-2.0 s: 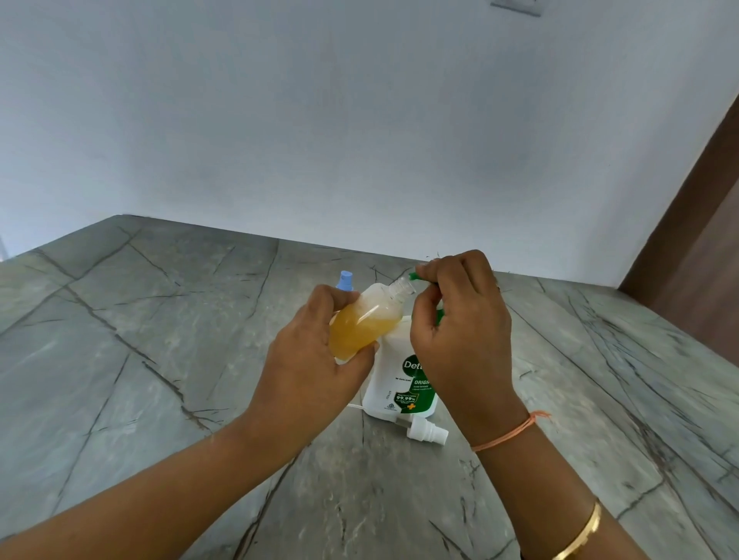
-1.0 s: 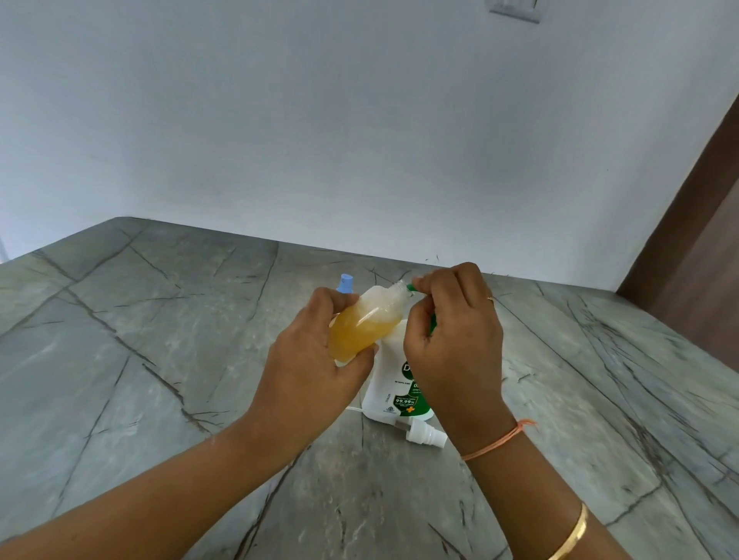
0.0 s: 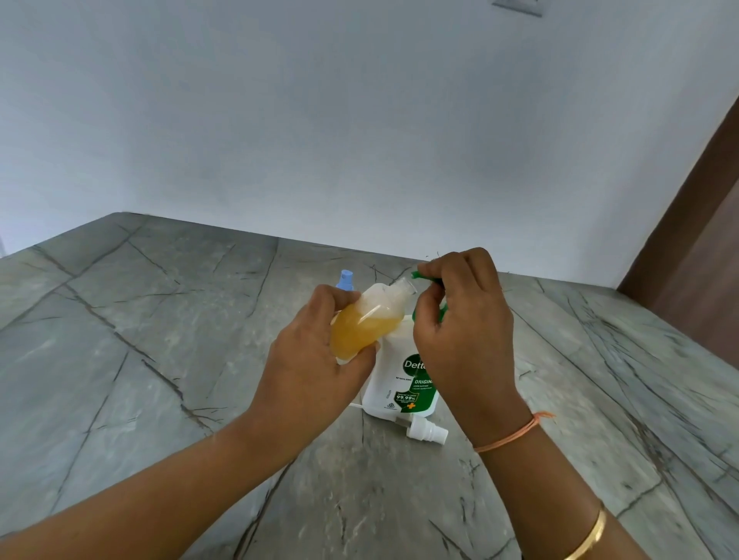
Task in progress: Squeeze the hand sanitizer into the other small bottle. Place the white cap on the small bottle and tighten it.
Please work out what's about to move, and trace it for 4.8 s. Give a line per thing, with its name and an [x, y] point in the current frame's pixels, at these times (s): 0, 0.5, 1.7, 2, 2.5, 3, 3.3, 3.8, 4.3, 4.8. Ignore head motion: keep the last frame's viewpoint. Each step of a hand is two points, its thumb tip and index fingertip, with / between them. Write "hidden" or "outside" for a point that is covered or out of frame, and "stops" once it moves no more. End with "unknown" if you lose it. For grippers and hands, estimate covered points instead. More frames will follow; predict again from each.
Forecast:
small clear bottle of yellow liquid: [367, 320] [366, 326] [370, 323] [368, 324] [370, 329] [341, 387] [338, 401] [336, 409] stops
white spray cap with tube: [425, 431] [425, 431] [425, 431] [425, 431] [425, 431] [425, 431] [425, 431] [422, 426] [421, 395] [453, 362]
left hand: [386, 345]/[363, 300] [385, 350]/[360, 310] [388, 345]/[373, 305] [388, 346]/[373, 304] [394, 351]/[366, 305] [368, 410]/[334, 357] [366, 422]/[326, 379] [365, 433]/[318, 385] [368, 443]/[322, 384] [363, 431]/[319, 381]
right hand: [434, 286]/[425, 273] [431, 291]/[419, 273] [429, 290]/[420, 280] [432, 284]/[421, 273] [433, 286]/[418, 271] [432, 283]/[425, 272] [428, 339]/[422, 335] [413, 410]/[413, 393] [410, 392]/[409, 375] [439, 368]/[433, 349]

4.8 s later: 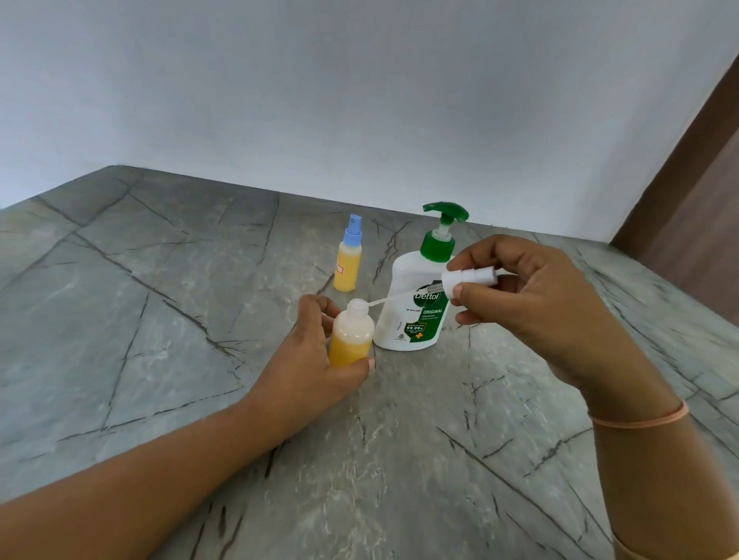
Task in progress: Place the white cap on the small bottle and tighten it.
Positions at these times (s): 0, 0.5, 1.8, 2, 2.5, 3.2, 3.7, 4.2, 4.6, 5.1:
white spray cap with tube: [466, 281] [370, 247] [362, 285] [363, 283] [360, 293] [359, 291] [358, 288] [358, 289] [359, 294] [360, 297]
right hand: [452, 290]/[446, 273] [366, 255]/[353, 253] [356, 289]/[351, 283] [356, 288]/[350, 282] [350, 300]/[343, 286] [331, 310]/[335, 264] [322, 307]/[348, 275] [324, 303]/[348, 276] [328, 311]/[367, 307] [339, 323]/[349, 287]

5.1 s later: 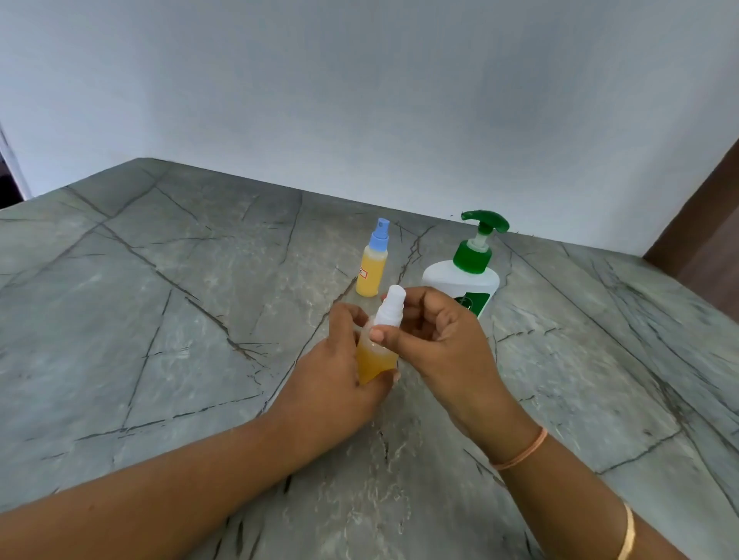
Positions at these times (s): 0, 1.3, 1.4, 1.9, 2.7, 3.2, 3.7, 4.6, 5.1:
small clear bottle of yellow liquid: [375, 354] [373, 352] [377, 353] [376, 354] [380, 358] [376, 357] [357, 324] [336, 262] [336, 262]
white spray cap with tube: [390, 307] [392, 307] [393, 308] [394, 308] [396, 313] [395, 311] [376, 281] [341, 225] [341, 224]
left hand: [400, 364]/[370, 319] [399, 370]/[366, 312] [400, 374]/[371, 307] [396, 377]/[378, 301] [395, 381]/[375, 291] [399, 375]/[380, 293] [380, 351]/[351, 307] [347, 272]/[322, 242] [343, 280]/[314, 226]
right hand: [366, 334]/[377, 295] [367, 324]/[383, 293] [371, 329]/[375, 292] [370, 326]/[364, 298] [376, 336]/[363, 305] [370, 327]/[363, 296] [385, 306]/[391, 270] [387, 308]/[375, 289] [391, 298]/[384, 277]

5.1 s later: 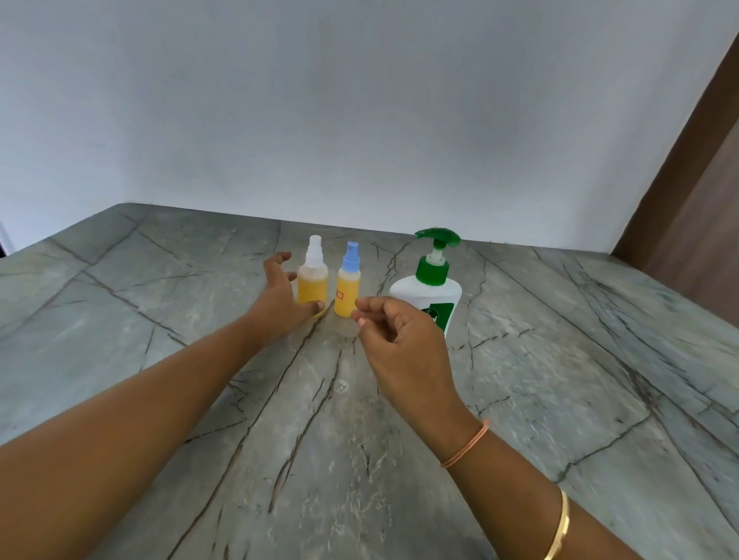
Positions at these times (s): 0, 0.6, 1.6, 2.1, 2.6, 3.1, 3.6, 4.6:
small clear bottle of yellow liquid: [313, 286] [313, 289] [305, 269] stops
white spray cap with tube: [314, 251] [315, 251] [307, 234] stops
small yellow spray bottle with blue cap: [349, 282] [344, 274] [326, 258] stops
white Dettol bottle with green pump: [427, 304] [427, 304] [427, 304] [427, 304] [427, 304] [427, 304] [419, 306] [395, 267]
left hand: [321, 303]/[289, 255] [314, 294]/[290, 256] [311, 272]/[297, 248] [312, 271]/[295, 240] [328, 318]/[311, 271] [406, 365]/[388, 314] [408, 347]/[395, 310] [383, 306]/[374, 283]
right hand: [360, 316]/[352, 297] [329, 290]/[369, 243] [333, 258]/[329, 250] [329, 258]/[341, 239] [318, 310]/[320, 266] [402, 352]/[399, 346] [409, 348]/[437, 300] [388, 302]/[409, 272]

